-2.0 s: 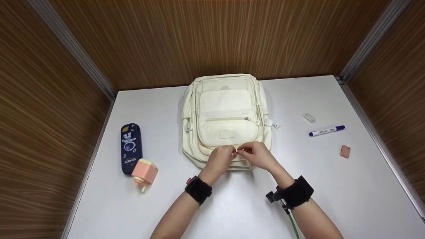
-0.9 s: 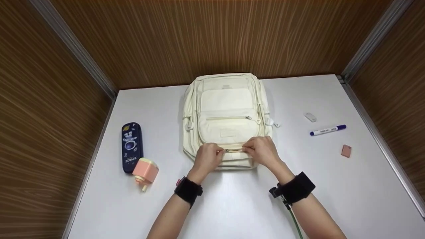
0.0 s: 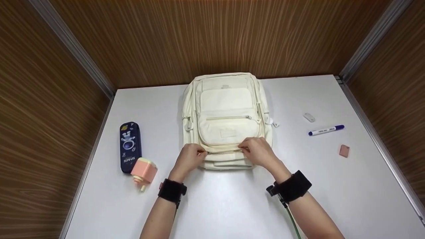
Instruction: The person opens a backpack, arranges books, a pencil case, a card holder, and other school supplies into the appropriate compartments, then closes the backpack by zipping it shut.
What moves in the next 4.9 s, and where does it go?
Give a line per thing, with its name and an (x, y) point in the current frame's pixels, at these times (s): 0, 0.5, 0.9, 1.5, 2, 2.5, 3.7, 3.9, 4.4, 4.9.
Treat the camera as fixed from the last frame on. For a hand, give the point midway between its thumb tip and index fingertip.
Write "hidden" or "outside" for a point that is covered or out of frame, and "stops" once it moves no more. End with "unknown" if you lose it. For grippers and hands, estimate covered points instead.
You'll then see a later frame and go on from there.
left hand: (210, 152) (212, 153) (210, 150) (203, 147) (198, 140) (195, 132) (193, 117) (193, 113) (197, 114) (220, 135)
right hand: (243, 147) (229, 150) (230, 149) (231, 149) (232, 148) (234, 148) (235, 148) (235, 148) (233, 147) (233, 139)

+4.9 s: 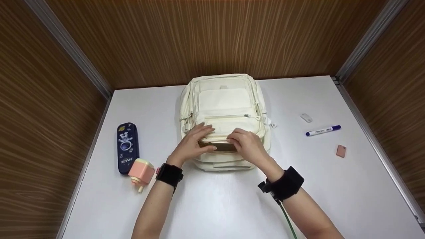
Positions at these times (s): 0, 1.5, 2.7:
left hand: (218, 136) (200, 124) (135, 146)
right hand: (231, 139) (250, 112) (253, 112)

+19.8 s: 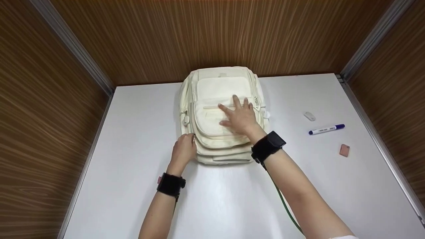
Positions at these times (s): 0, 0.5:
left hand: (198, 138) (202, 151)

